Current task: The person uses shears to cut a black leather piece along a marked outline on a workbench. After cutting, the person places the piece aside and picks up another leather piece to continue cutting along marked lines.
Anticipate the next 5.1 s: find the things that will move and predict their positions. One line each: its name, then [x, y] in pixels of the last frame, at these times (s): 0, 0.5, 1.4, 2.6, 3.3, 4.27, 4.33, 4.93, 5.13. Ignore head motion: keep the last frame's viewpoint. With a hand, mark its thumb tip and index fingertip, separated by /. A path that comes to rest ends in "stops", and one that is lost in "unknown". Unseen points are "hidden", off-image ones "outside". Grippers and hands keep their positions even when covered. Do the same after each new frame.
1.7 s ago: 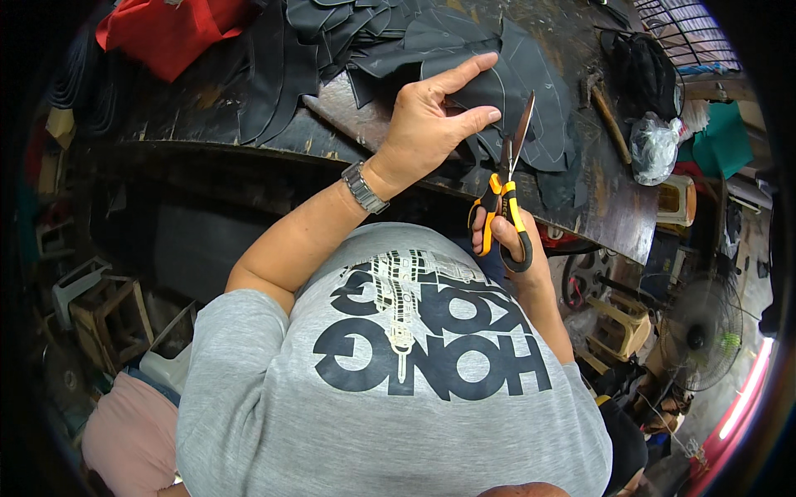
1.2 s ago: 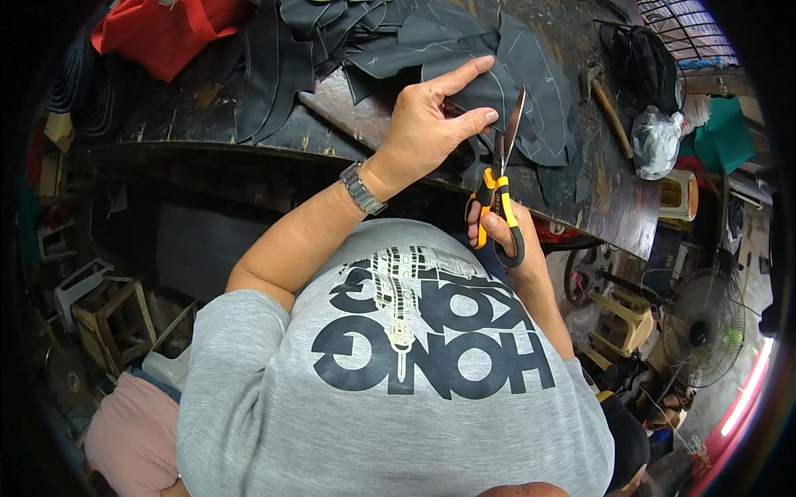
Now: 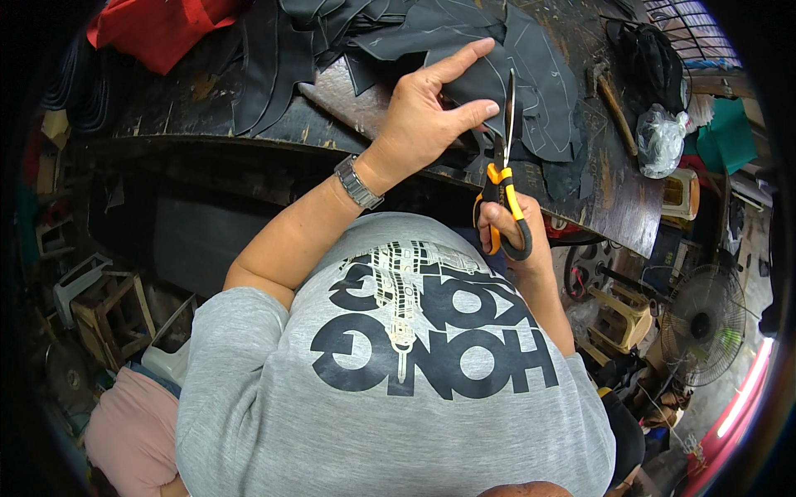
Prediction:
shears with yellow and black handles: [502, 166] [504, 165] [497, 164] [495, 166] [494, 163] [485, 190] [485, 190] [482, 168] [478, 172]
large black leather piece with marked outline: [460, 72] [461, 70] [458, 76] [459, 84] [455, 85] [447, 91] [448, 90] [453, 97] [446, 98]
left hand: [494, 113]/[492, 50] [495, 122]/[488, 46] [485, 113]/[482, 50] [480, 124]/[484, 56] [471, 118]/[477, 53] [465, 117]/[461, 54] [461, 116]/[456, 54] [450, 125]/[441, 64] [441, 129]/[435, 63]
right hand: [481, 205]/[482, 216] [479, 207]/[480, 216] [481, 208]/[480, 215] [481, 212]/[482, 219] [492, 205]/[484, 220] [490, 205]/[470, 219] [489, 204]/[468, 216] [496, 198]/[464, 221] [502, 198]/[464, 217]

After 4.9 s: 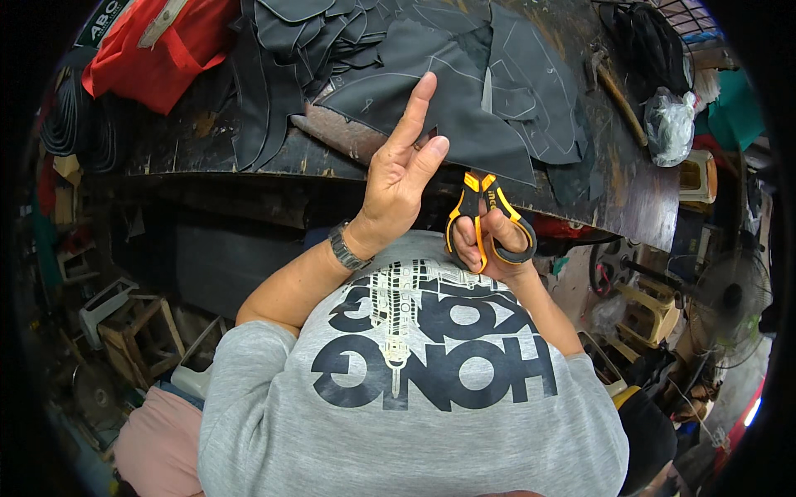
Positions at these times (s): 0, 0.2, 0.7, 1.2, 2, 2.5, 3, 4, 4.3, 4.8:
shears with yellow and black handles: [481, 181] [478, 185] [486, 190] [480, 183] [474, 181] [479, 188] [476, 189] stops
large black leather piece with marked outline: [442, 112] [436, 113] [442, 118] [450, 120] [442, 121] [419, 123] [420, 121] [421, 122] [418, 113] [416, 113]
left hand: [441, 143]/[425, 80] [433, 146]/[419, 79] [436, 151]/[423, 84] [446, 170]/[437, 100] [452, 167]/[432, 101] [443, 125]/[437, 92] [440, 131]/[429, 71] [444, 143]/[428, 79] [439, 135]/[423, 72] [437, 137]/[422, 74]
right hand: [497, 211]/[468, 236] [503, 211]/[468, 232] [525, 214]/[469, 233] [487, 213]/[465, 237] [457, 208]/[463, 232] [480, 243]/[472, 240] [478, 242]/[465, 244] [489, 252]/[462, 248] [494, 249]/[464, 244] [479, 249]/[458, 241]

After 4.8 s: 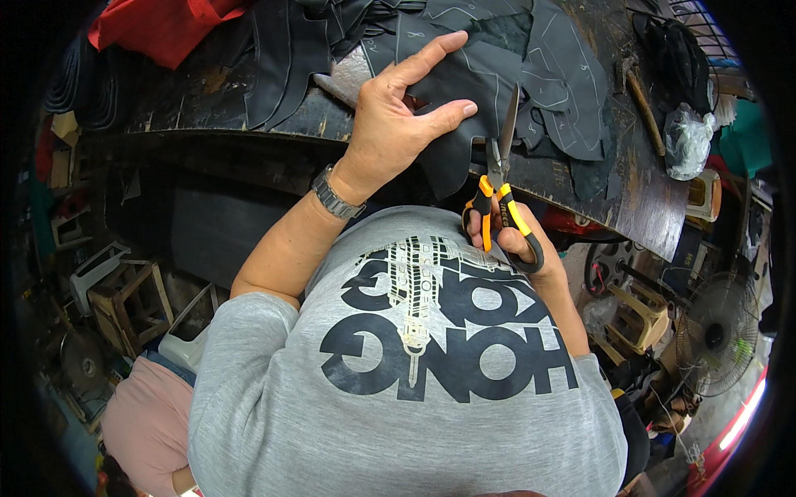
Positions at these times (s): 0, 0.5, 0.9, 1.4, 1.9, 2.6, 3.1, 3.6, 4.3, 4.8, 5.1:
shears with yellow and black handles: [498, 176] [498, 177] [498, 177] [491, 178] [500, 165] [504, 165] [501, 188] [500, 187] [499, 194] [491, 188] [493, 189]
large black leather piece with marked outline: [454, 87] [453, 90] [454, 91] [447, 89] [463, 101] [455, 112] [440, 142] [438, 141] [432, 143] [432, 147] [428, 148]
left hand: [473, 115]/[464, 48] [469, 120]/[459, 50] [467, 118]/[462, 48] [468, 115]/[449, 45] [484, 131]/[465, 56] [468, 94]/[469, 64] [457, 137]/[497, 94] [457, 140]/[495, 95] [451, 138]/[489, 91] [455, 142]/[498, 92] [457, 143]/[497, 86]
right hand: [504, 235]/[475, 224] [509, 237]/[478, 230] [508, 242]/[480, 232] [469, 233]/[475, 230] [487, 204]/[479, 214] [498, 212]/[491, 227] [520, 249]/[509, 240] [520, 248]/[508, 240] [503, 246]/[511, 246] [507, 238]/[505, 243] [513, 236]/[512, 247]

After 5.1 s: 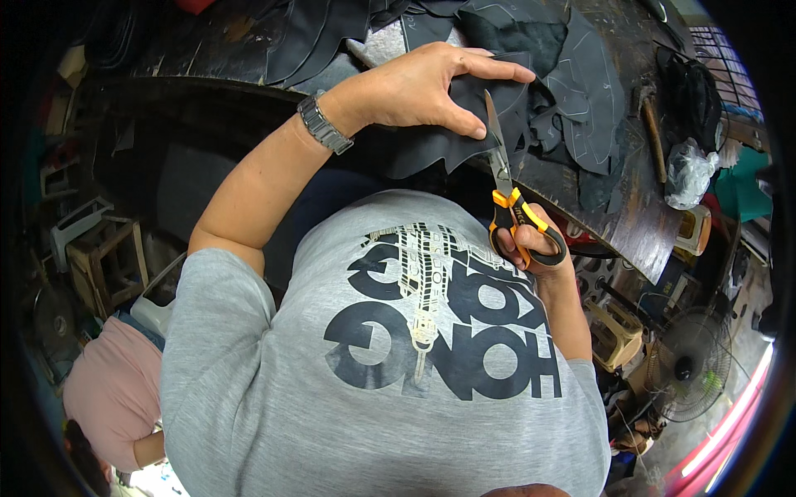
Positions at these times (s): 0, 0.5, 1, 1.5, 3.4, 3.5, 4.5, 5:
shears with yellow and black handles: [504, 184] [506, 183] [517, 189] [530, 194] [534, 179] [533, 179] [530, 161] [526, 168]
large black leather piece with marked outline: [450, 132] [472, 114] [513, 117] [521, 133] [496, 148] [496, 148] [481, 151] [478, 154]
left hand: [479, 131]/[529, 85] [496, 128]/[519, 60] [539, 140]/[530, 55] [535, 118]/[533, 60] [510, 136]/[524, 77] [507, 137]/[523, 78] [496, 142]/[524, 91] [494, 145]/[519, 94]
right hand: [519, 232]/[513, 244] [534, 222]/[494, 223] [522, 226]/[503, 249] [516, 223]/[500, 245] [517, 209]/[501, 217] [516, 209]/[501, 219] [521, 202]/[506, 211] [513, 211]/[510, 222]

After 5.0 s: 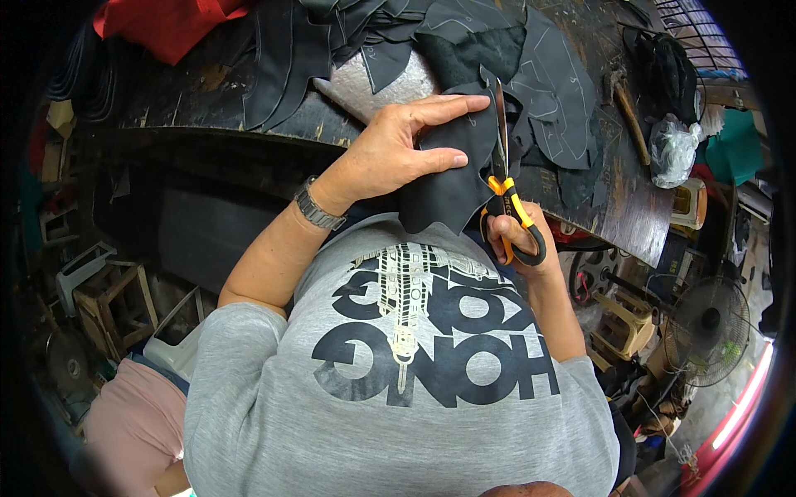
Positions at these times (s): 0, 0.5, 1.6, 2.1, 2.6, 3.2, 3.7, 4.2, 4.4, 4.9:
shears with yellow and black handles: [501, 176] [497, 175] [551, 171] [544, 192] [532, 182] [504, 195] [496, 190] [493, 193] [494, 192] [490, 198]
large black leather piece with marked outline: [450, 171] [445, 168] outside outside outside hidden hidden hidden hidden hidden
small black leather piece with marked outline: hidden [509, 125] [509, 125] [501, 160] [520, 150] [499, 97] [479, 114] [476, 115] stops
left hand: [464, 161]/[482, 106] [459, 160]/[478, 110] [464, 120]/[486, 83] [508, 144]/[523, 121] [521, 172]/[534, 136] [498, 87]/[499, 60] [479, 139]/[494, 80] [480, 145]/[494, 76] stops
right hand: [493, 221]/[494, 231] [488, 211]/[499, 231] [565, 194]/[525, 217] [552, 209]/[520, 228] [511, 210]/[507, 230] [483, 241]/[480, 232] [483, 236]/[483, 229] [480, 240]/[479, 232] [480, 239]/[483, 236] [473, 244]/[481, 239]

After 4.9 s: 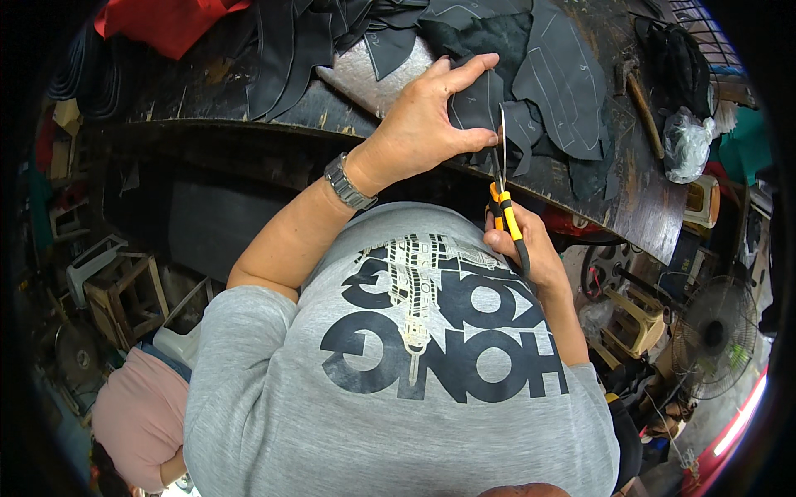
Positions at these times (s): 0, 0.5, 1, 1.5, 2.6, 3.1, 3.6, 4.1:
shears with yellow and black handles: [500, 188] [499, 189] [497, 192] [501, 175] [509, 174] [505, 174] [507, 186] [509, 167]
small black leather piece with marked outline: [478, 104] [469, 107] [469, 103] [480, 110] [494, 116] [489, 117] [454, 127] [473, 66]
left hand: [487, 137]/[497, 63] [479, 138]/[491, 65] [481, 131]/[488, 63] [488, 134]/[498, 60] [489, 128]/[490, 68] [482, 125]/[488, 70] [471, 116]/[489, 64] [495, 92]/[496, 83]
right hand: [481, 235]/[491, 230] [492, 235]/[492, 240] [479, 236]/[487, 242] [491, 221]/[488, 227] [487, 210]/[497, 220] [477, 213]/[494, 223] [513, 234]/[510, 242] [477, 211]/[489, 218]

